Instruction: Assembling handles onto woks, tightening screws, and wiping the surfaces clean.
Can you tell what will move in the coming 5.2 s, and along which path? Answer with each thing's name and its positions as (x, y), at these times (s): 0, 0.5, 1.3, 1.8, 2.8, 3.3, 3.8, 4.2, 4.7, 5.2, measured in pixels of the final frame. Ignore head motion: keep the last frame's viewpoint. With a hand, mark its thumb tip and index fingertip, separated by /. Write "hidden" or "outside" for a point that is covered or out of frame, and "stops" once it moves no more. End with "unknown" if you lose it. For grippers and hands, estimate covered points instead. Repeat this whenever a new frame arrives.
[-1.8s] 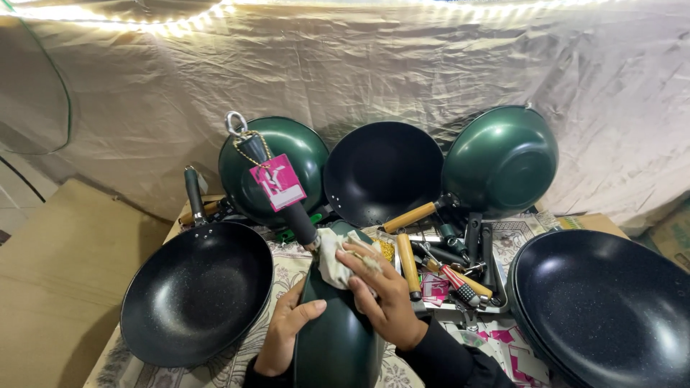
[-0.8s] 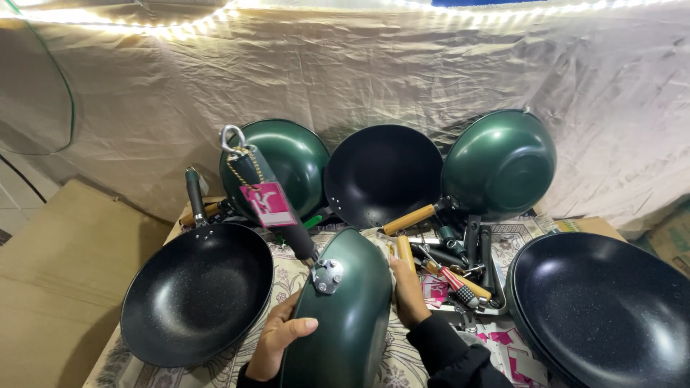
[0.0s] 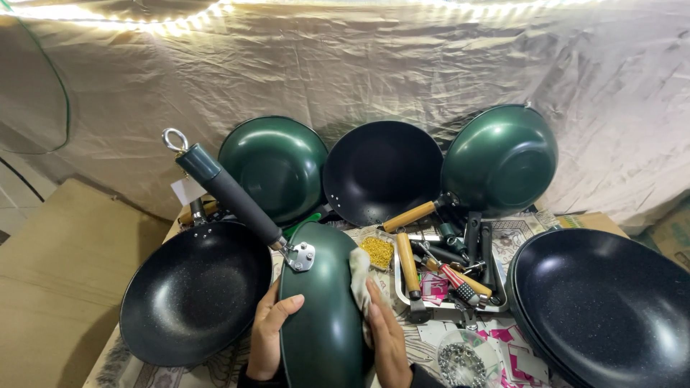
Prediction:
green wok with dark handle and pink tag: (326, 308) (332, 291) (339, 296) (342, 313) (341, 307) (317, 286) (328, 289) (338, 286) (348, 285) (340, 295)
stained white cloth: (361, 286) (318, 336) (335, 360) (361, 237) (376, 278) (341, 315) (376, 265) (396, 248) (403, 250) (358, 266)
left hand: (298, 298)/(308, 269) (309, 298)/(317, 272) (322, 302)/(334, 275) (320, 321)/(335, 287) (322, 295)/(321, 264) (307, 290)/(249, 273) (294, 289)/(284, 280) (289, 283)/(287, 266) (300, 281)/(297, 268) (317, 278)/(311, 270)
right hand: (372, 306)/(369, 282) (324, 371)/(307, 354) (326, 372)/(330, 354) (377, 250)/(368, 237) (386, 303)/(380, 283) (352, 366)/(333, 306) (388, 293)/(376, 266) (397, 267)/(398, 251) (404, 270)/(411, 250) (365, 295)/(360, 264)

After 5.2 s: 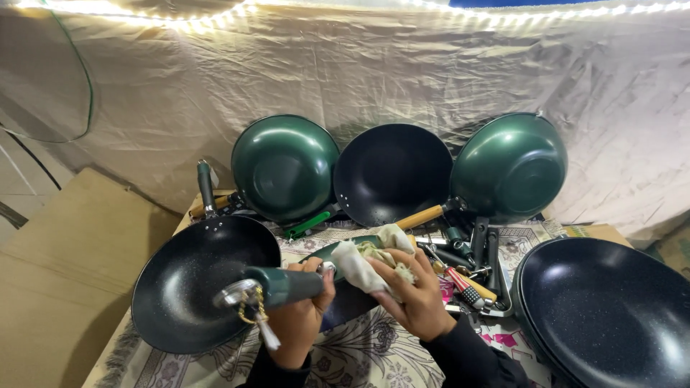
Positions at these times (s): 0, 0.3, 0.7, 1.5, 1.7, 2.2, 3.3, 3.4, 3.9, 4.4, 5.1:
green wok with dark handle and pink tag: (350, 289) (351, 288) (363, 275) (357, 264) (355, 265) (349, 267) (348, 266) (350, 267) (360, 277) (353, 278) (344, 272)
stained white cloth: (370, 261) (371, 253) (419, 241) hidden hidden hidden (387, 307) (398, 317) (408, 318) stops
left hand: (328, 271)/(323, 264) (335, 276)/(340, 256) (336, 274)/(339, 252) (342, 272)/(343, 253) (335, 264)/(341, 250) (337, 259)/(333, 240) (330, 258)/(337, 259) (330, 257)/(333, 242) (338, 290)/(341, 257) (279, 294)/(280, 270) (290, 297)/(285, 301)
right hand: (374, 290)/(371, 259) (386, 261)/(373, 248) (405, 251)/(406, 250) (360, 265)/(358, 256) (363, 288)/(366, 267) (326, 242)/(326, 246) (401, 309)/(402, 310) (408, 318)/(414, 300) (417, 262)/(387, 235) (413, 256)/(410, 237) (402, 272)/(404, 264)

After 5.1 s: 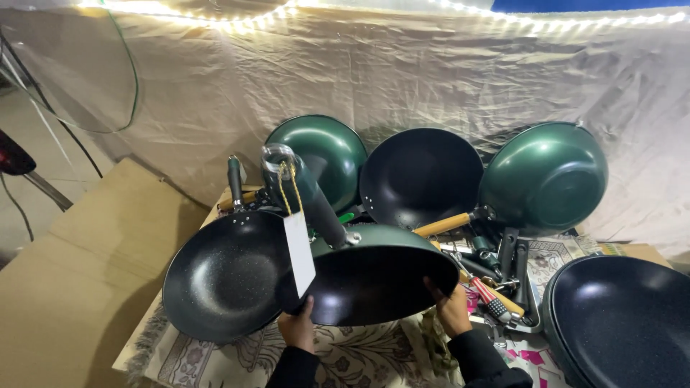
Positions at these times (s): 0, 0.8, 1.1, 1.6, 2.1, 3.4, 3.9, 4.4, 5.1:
green wok with dark handle and pink tag: (369, 276) (255, 255) (234, 258) (226, 267) (230, 272) (282, 243) stops
handleless wok, black inside and green outside: (629, 327) (629, 327) (629, 327) (629, 327) (629, 327) (629, 327) outside outside outside
left hand: (311, 296)/(306, 300) (207, 313)/(184, 316) (190, 317)/(157, 311) (183, 317)/(153, 308) (180, 326)/(158, 311) (523, 326)/(524, 318) (580, 313)/(549, 307) (562, 310)/(545, 299) (564, 316)/(563, 282)
right hand: (426, 279)/(428, 271) (341, 256)/(345, 237) (315, 265)/(318, 248) (304, 274)/(302, 269) (299, 275)/(309, 247) (563, 313)/(559, 299) outside outside outside

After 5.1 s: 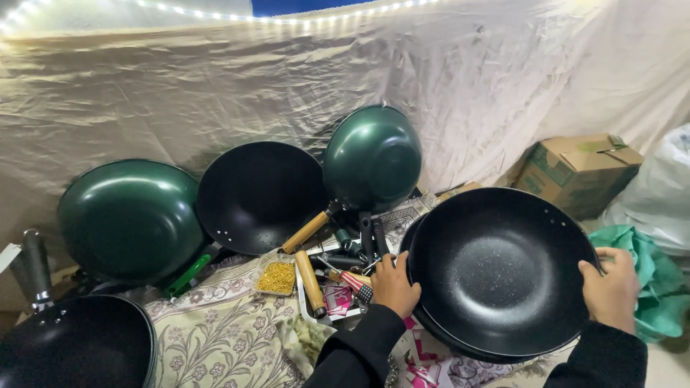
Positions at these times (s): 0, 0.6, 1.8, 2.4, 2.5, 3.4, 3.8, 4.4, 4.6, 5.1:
handleless wok, black inside and green outside: (501, 272) (489, 221) (250, 350) (249, 356) (250, 357) (243, 368) (237, 376) stops
left hand: (412, 284)/(405, 253) (385, 249)/(370, 230) outside/(160, 369) (179, 378)/(156, 379) (182, 379)/(156, 380) (294, 372)/(294, 356) (319, 334)/(322, 324) (342, 305)/(342, 282) (335, 304)/(342, 300) (362, 316)/(359, 306)
right hand: (585, 264)/(597, 255) (582, 234)/(615, 231) (328, 337)/(337, 326) (327, 348)/(337, 345) (328, 348)/(338, 347) (328, 347)/(321, 315) (339, 334)/(335, 326) (377, 300)/(368, 287) (378, 299)/(368, 287) (372, 301)/(376, 299)

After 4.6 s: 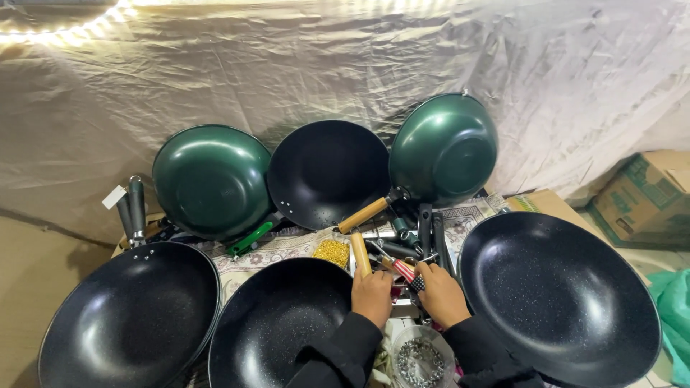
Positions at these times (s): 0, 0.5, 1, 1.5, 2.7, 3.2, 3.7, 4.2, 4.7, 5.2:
metal handle bracket: hidden hidden hidden (406, 283) (351, 319) (354, 322) (354, 316) (357, 322) (358, 325) (378, 303)
left hand: (383, 288)/(390, 285) (408, 304)/(406, 295) (409, 307)/(413, 295) (403, 287)/(402, 273) (340, 323)/(332, 314) (340, 319)/(342, 315) (346, 320)/(341, 307) (349, 325)/(349, 314) (349, 324)/(342, 321) (370, 345)/(362, 320)
right hand: (427, 292)/(419, 278) (420, 292)/(425, 291) (422, 293)/(421, 292) (420, 281)/(416, 279) (359, 338)/(354, 297) (362, 326)/(356, 310) (360, 322)/(361, 307) (359, 325)/(358, 317) (361, 325)/(360, 323) (388, 303)/(376, 295)

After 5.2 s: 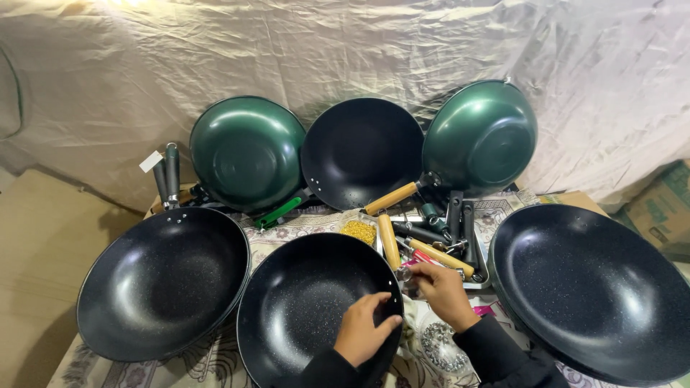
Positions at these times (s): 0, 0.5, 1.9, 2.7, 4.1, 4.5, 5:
handleless wok, black inside and green outside: (319, 313) (319, 312) (347, 317) (347, 327) (343, 343) stops
metal handle bracket: (408, 279) (408, 280) (388, 275) (375, 290) (380, 300) (368, 295) (366, 296)
left hand: (398, 318)/(390, 295) (404, 338)/(392, 304) (333, 286)/(334, 289) (345, 292)/(336, 302) (380, 322)/(348, 305) (365, 315)/(334, 306) (360, 318)/(328, 311)
right hand: (417, 280)/(405, 272) (414, 280)/(406, 275) (383, 268)/(381, 271) (377, 284)/(372, 297) (373, 300)/(372, 300) (381, 297)/(383, 283) (382, 317)/(377, 278)

